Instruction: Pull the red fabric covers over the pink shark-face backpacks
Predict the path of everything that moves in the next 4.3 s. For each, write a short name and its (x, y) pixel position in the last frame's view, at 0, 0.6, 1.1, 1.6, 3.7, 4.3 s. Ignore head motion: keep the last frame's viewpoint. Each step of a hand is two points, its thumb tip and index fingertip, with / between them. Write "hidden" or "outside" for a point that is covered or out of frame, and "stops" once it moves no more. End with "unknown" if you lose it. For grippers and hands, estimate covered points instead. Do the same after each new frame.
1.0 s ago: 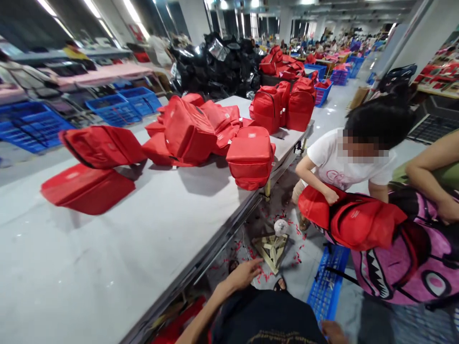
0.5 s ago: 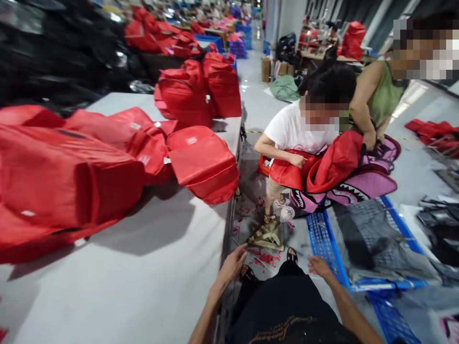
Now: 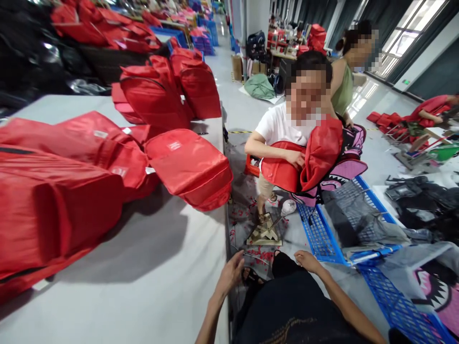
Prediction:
pink shark backpack with red fabric cover: (305, 162) (305, 162) (305, 162) (305, 162) (305, 194) (350, 264)
left hand: (244, 259)/(246, 251) (252, 241)/(250, 237) (271, 233)/(269, 228) (271, 267)/(273, 257) (278, 234)/(297, 228) (332, 266)/(338, 272)
right hand: (294, 260)/(297, 260) (295, 245)/(297, 246) unknown

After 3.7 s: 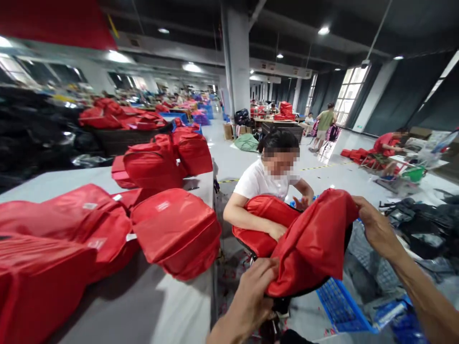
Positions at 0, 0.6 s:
pink shark backpack with red fabric cover: (301, 239) (371, 330)
left hand: (265, 295)/(282, 284) (320, 328)/(327, 336)
right hand: (361, 212)/(342, 202) (386, 231)/(370, 226)

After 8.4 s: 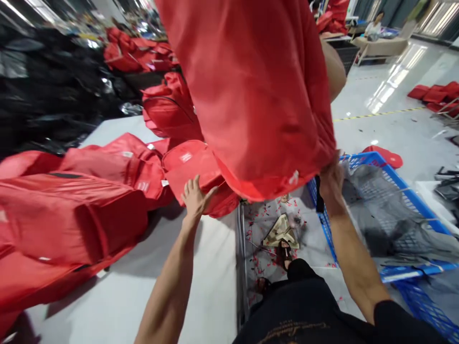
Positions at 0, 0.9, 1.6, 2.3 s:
pink shark backpack with red fabric cover: (255, 96) (217, 179) stops
red fabric bag with white logo: (197, 176) (209, 250) (204, 338) outside
left hand: (214, 186)/(198, 178) (188, 308)/(192, 288) outside outside
right hand: (326, 152)/(310, 156) (258, 209)/(259, 210) (199, 264)/(206, 251) (150, 282)/(161, 253)

